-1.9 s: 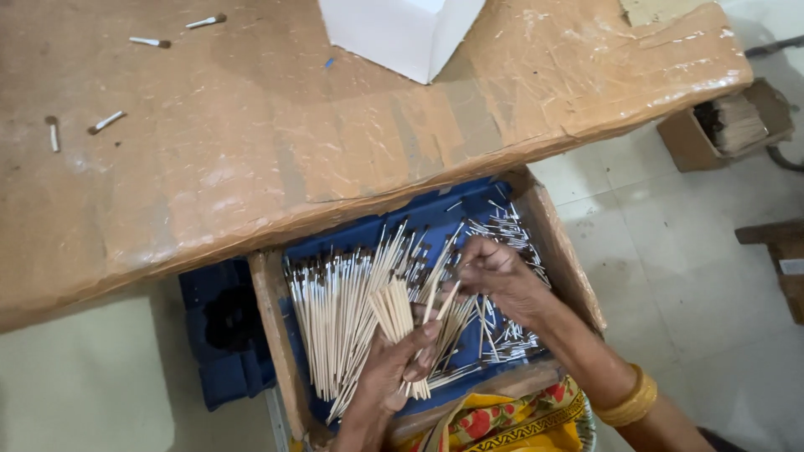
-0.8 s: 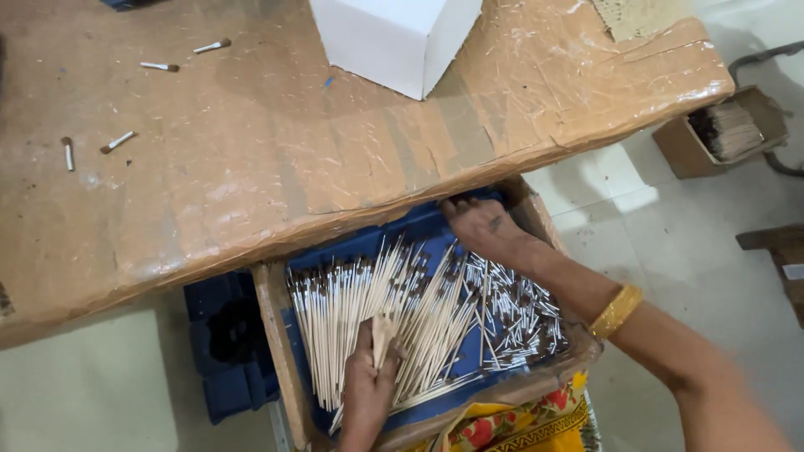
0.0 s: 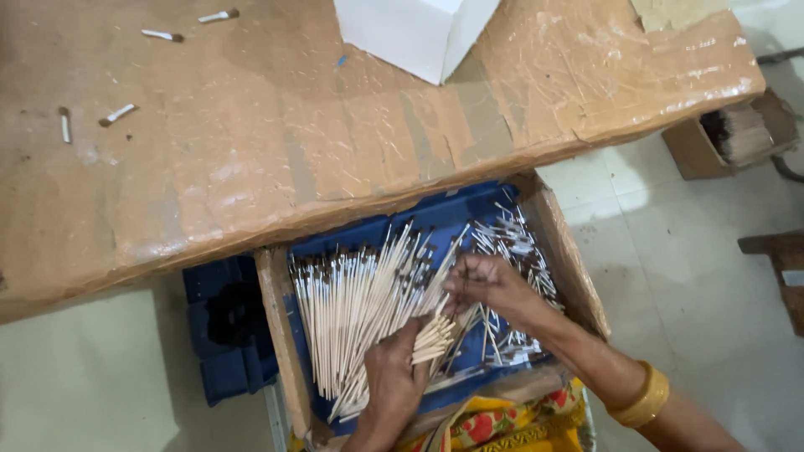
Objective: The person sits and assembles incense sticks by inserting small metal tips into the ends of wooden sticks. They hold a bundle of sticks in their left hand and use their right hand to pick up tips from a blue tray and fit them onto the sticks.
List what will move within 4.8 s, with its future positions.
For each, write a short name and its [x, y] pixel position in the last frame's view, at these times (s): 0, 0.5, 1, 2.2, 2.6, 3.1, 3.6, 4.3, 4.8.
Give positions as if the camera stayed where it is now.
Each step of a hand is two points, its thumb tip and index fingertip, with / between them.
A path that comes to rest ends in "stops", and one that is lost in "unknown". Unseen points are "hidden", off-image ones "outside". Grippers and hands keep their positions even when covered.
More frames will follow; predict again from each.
bundle of wooden sticks: [431, 340] [386, 340] [408, 323] [375, 345] [391, 325] [422, 335] [388, 341] [401, 327] [405, 345]
single wooden stick: hidden hidden hidden hidden [427, 297] [444, 312] hidden hidden hidden
left hand: [426, 340]/[430, 318] [403, 349]/[411, 337] [434, 320]/[438, 308] [390, 355]/[394, 340] [419, 322]/[428, 306] [432, 334]/[432, 325] [404, 347]/[402, 332] [428, 326]/[432, 313] [401, 350]/[409, 326]
right hand: [448, 285]/[450, 290] [485, 225]/[478, 216] [471, 262]/[464, 260] [475, 233]/[473, 226] [462, 247]/[459, 247] [457, 289]/[457, 293] [469, 236]/[468, 229] [472, 264]/[464, 265] [484, 249]/[465, 234]

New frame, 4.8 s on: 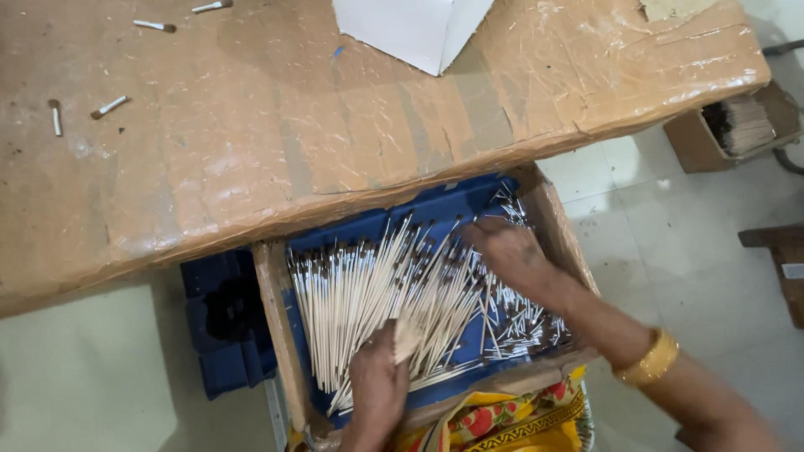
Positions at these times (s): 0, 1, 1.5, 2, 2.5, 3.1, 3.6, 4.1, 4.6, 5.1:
bundle of wooden sticks: [406, 340] [401, 324] [417, 335] [396, 327] [435, 332] [382, 325] [397, 305] [413, 317] [416, 327] [294, 358]
left hand: [402, 346]/[410, 321] [426, 325]/[431, 318] [411, 341]/[412, 324] [422, 325]/[425, 322] [430, 333]/[434, 311] [399, 332]/[410, 320] [401, 325]/[401, 302] [435, 321]/[446, 309] [433, 334]/[440, 319] [319, 332]/[334, 315]
right hand: [486, 244]/[467, 230] [470, 265]/[469, 268] [477, 248]/[467, 234] [467, 238]/[466, 236] [455, 270]/[460, 274] [500, 228]/[491, 218] [497, 225]/[500, 223] [483, 259]/[481, 261] [460, 275]/[459, 277] [511, 315]/[486, 356]

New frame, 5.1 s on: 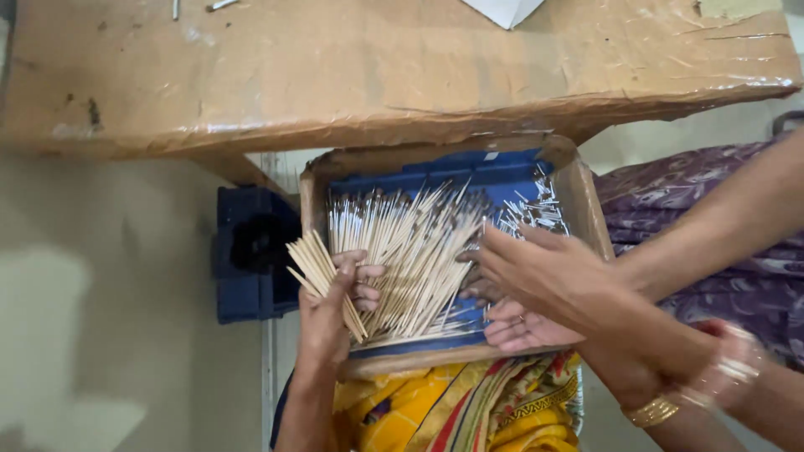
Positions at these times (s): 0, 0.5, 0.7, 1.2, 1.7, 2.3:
bundle of wooden sticks: [324, 281] [295, 330] [289, 335] [284, 333] [330, 301] [343, 302]
left hand: [349, 262]/[362, 253] [315, 311]/[329, 297] [310, 316]/[326, 301] [305, 313]/[320, 299] [355, 291]/[367, 283] [365, 293]/[375, 288]
right hand: [514, 281]/[489, 316] [431, 280]/[347, 258] [364, 343]/[345, 294] [437, 302]/[429, 287] [441, 301]/[433, 284] [559, 290]/[499, 314]

